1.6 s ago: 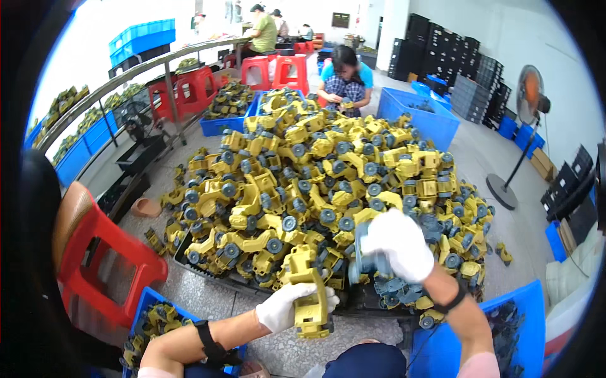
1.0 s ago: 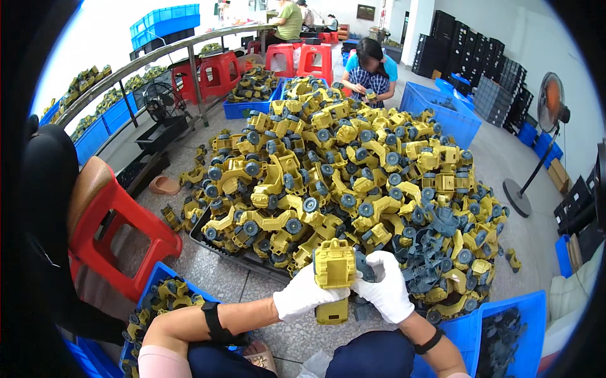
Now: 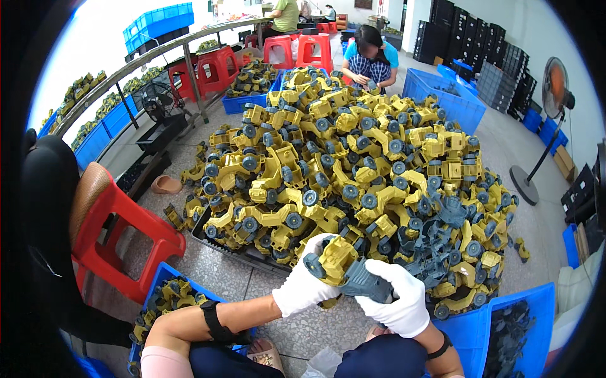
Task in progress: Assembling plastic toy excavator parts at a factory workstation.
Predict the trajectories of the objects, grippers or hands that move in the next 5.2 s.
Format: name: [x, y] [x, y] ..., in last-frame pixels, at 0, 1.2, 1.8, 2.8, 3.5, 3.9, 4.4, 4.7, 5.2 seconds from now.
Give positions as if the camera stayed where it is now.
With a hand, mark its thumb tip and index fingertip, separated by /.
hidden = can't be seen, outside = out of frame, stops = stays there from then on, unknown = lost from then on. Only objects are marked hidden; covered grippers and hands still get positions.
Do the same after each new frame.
yellow toy excavator body: [333, 266] [344, 273] [347, 272] [150, 310] hidden hidden hidden hidden hidden
gray plastic excavator part: [365, 282] [367, 278] [369, 258] [164, 309] hidden hidden hidden hidden hidden
gray plastic excavator part: [452, 211] [452, 211] [452, 211] [452, 211] [452, 211] [452, 211] [454, 199] [456, 190] [439, 219]
left hand: [349, 285]/[336, 237] [361, 305]/[351, 245] [359, 257]/[352, 229] [162, 295]/[155, 283] [164, 284]/[160, 268] [303, 272]/[314, 262] [359, 227]/[364, 218] [345, 194]/[351, 186] [427, 244]/[421, 231]
right hand: [360, 295]/[371, 263] [354, 292]/[373, 260] [370, 259]/[374, 227] [321, 325]/[314, 318] [332, 311]/[327, 302] [453, 231]/[450, 222] [440, 204]/[442, 203] [445, 208]/[443, 207] [439, 236]/[444, 227]

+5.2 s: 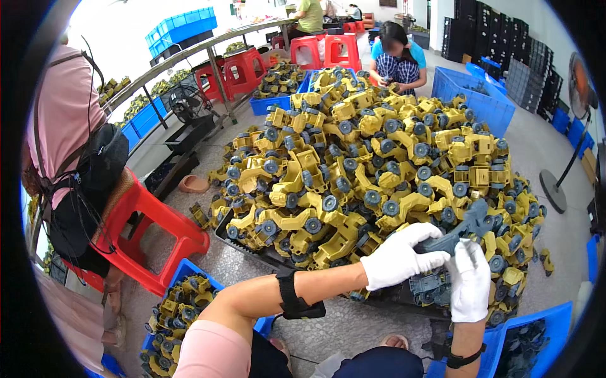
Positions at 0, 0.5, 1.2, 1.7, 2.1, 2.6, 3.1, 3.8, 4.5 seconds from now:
yellow toy excavator body: hidden hidden [327, 158] [354, 278] [356, 278] [351, 274] [354, 282] [368, 282] [283, 249]
gray plastic excavator part: [459, 232] [415, 268] [399, 289] [403, 286] [392, 290] [386, 295] [383, 306] [393, 286] [308, 236]
left hand: [445, 259]/[440, 243] [341, 175]/[330, 168] [317, 163]/[326, 149] [365, 302]/[376, 268] [364, 306]/[377, 266] [361, 296]/[366, 259] [362, 285]/[365, 271] [378, 311]/[379, 264] [284, 231]/[291, 227]
right hand: [459, 250]/[465, 240] [405, 283]/[418, 255] [385, 304]/[405, 274] [396, 300]/[415, 266] [380, 305]/[405, 268] [375, 310]/[403, 271] [367, 326]/[396, 281] [380, 300]/[406, 260] [375, 248]/[362, 229]

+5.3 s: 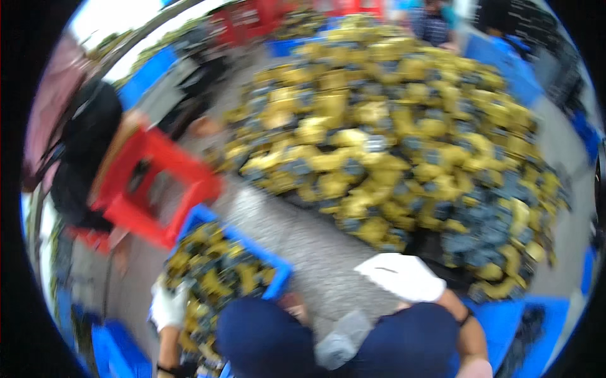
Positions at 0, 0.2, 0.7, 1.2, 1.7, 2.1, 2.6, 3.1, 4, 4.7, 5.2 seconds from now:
yellow toy excavator body: [451, 156] [451, 156] [451, 156] [451, 156] [451, 156] [452, 153] [437, 104] [424, 141] [458, 247] [443, 210] [448, 211]
gray plastic excavator part: [517, 189] [517, 189] [517, 189] [504, 187] [535, 148] [512, 245] [426, 280] [427, 293] [494, 211] [487, 239] [475, 255]
left hand: [180, 287]/[160, 277] [171, 272]/[152, 251] [375, 232]/[386, 216] [425, 196]/[430, 188] [439, 152]/[437, 141] [446, 161]/[438, 148] [434, 117]/[433, 106] [428, 146]/[432, 135] [458, 218]/[460, 203] [439, 260]/[462, 216] [441, 261]/[464, 210]
right hand: [374, 280]/[364, 271] [402, 260]/[397, 247] [532, 227]/[528, 219] [515, 177]/[515, 178] [548, 141]/[549, 145] [533, 217]/[531, 212] [433, 261]/[423, 259] [433, 286]/[433, 269] [501, 214]/[489, 199] [472, 257]/[501, 216] [456, 271]/[497, 230]

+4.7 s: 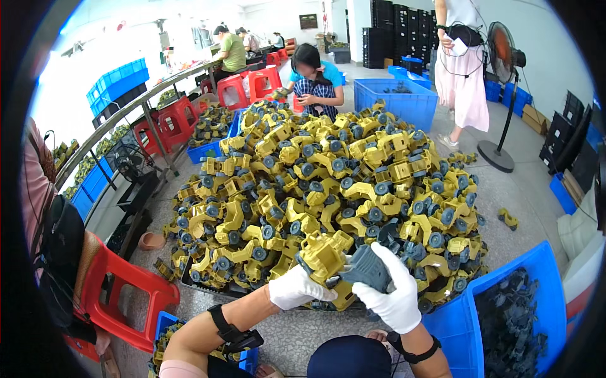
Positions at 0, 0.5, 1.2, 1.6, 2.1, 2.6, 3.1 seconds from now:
yellow toy excavator body: [325, 263] [331, 262] [341, 276] [343, 282] [337, 268] [178, 283] outside
gray plastic excavator part: [367, 269] [359, 286] [367, 296] [365, 302] [356, 253] [187, 268] outside
left hand: [336, 300]/[348, 260] [342, 299]/[348, 255] [351, 304]/[355, 266] [348, 313]/[357, 274] [350, 298]/[361, 272] [196, 316]/[193, 287] outside
right hand: [355, 289]/[372, 247] [347, 303]/[367, 261] [352, 314]/[375, 270] [353, 319]/[374, 273] [355, 262]/[365, 228] [310, 300]/[304, 274] [294, 336]/[288, 332]

